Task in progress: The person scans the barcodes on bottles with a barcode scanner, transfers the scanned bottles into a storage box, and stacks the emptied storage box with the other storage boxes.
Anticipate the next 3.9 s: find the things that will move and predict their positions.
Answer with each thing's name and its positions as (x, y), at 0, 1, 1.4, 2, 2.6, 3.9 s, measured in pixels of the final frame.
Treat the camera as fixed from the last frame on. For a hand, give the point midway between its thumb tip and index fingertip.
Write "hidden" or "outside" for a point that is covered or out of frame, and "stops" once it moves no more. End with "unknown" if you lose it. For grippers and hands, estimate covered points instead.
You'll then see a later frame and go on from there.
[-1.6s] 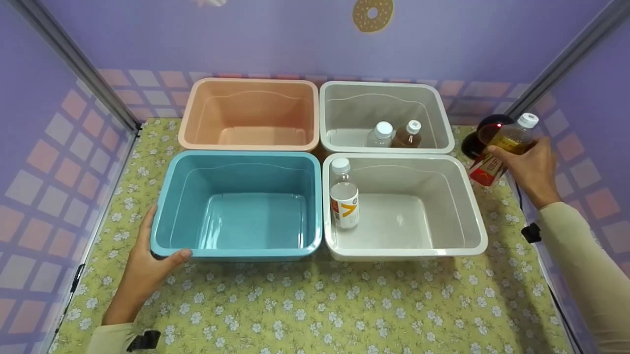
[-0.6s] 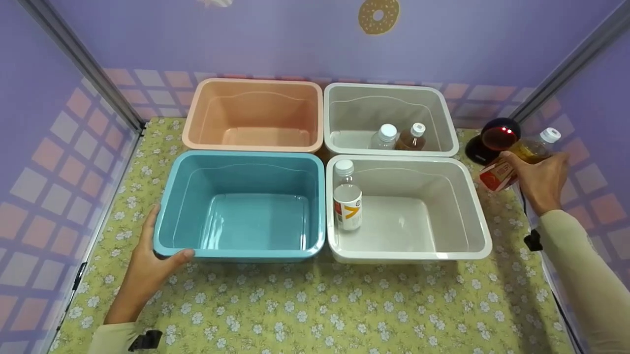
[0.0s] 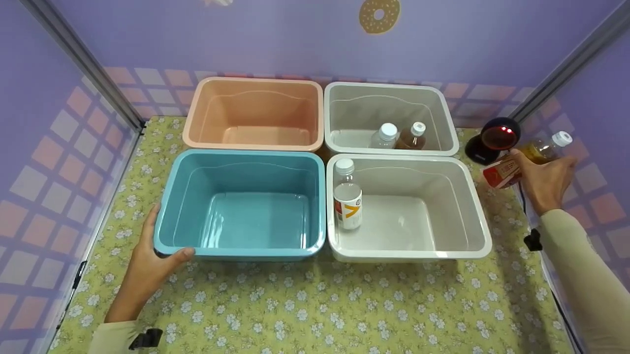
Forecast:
amber tea bottle with red label: (526, 160) (532, 163) (536, 150) (526, 137) (517, 129) (489, 111)
right hand: (527, 147) (531, 151) (533, 138) (524, 123) (519, 115) (489, 102)

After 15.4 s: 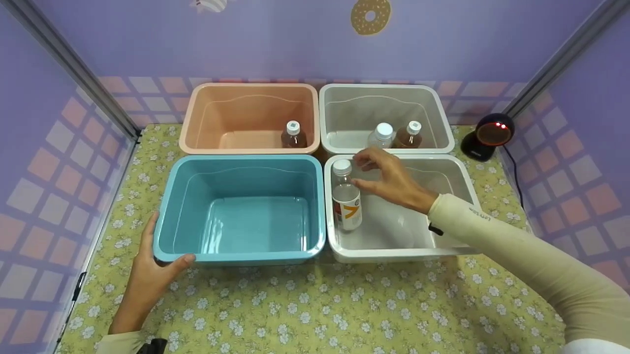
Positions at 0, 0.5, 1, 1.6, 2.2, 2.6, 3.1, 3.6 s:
clear bottle with white and orange V label: (345, 198) (345, 198) (345, 198) (345, 201) (355, 191) (367, 181) (381, 170) (396, 161)
right hand: (348, 168) (347, 176) (344, 180) (342, 186) (353, 173) (367, 165) (382, 153) (399, 146)

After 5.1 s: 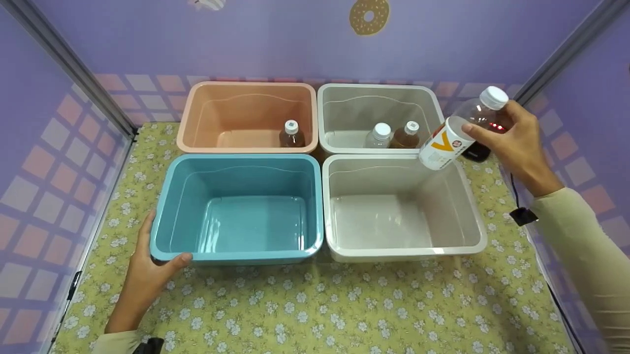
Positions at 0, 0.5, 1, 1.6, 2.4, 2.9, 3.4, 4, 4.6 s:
clear bottle with white and orange V label: (462, 130) (486, 129) (501, 132) (502, 144) (504, 160) (510, 161) (506, 147) (514, 130) (500, 118)
right hand: (466, 115) (492, 114) (508, 119) (507, 131) (505, 149) (511, 150) (511, 135) (520, 115) (507, 101)

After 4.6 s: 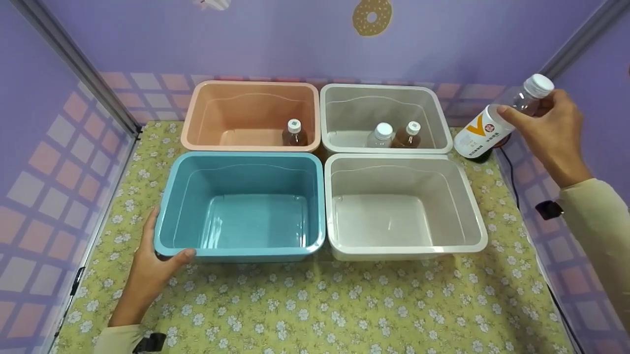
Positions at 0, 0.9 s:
clear bottle with white and orange V label: (501, 118) (478, 109)
right hand: (508, 102) (486, 94)

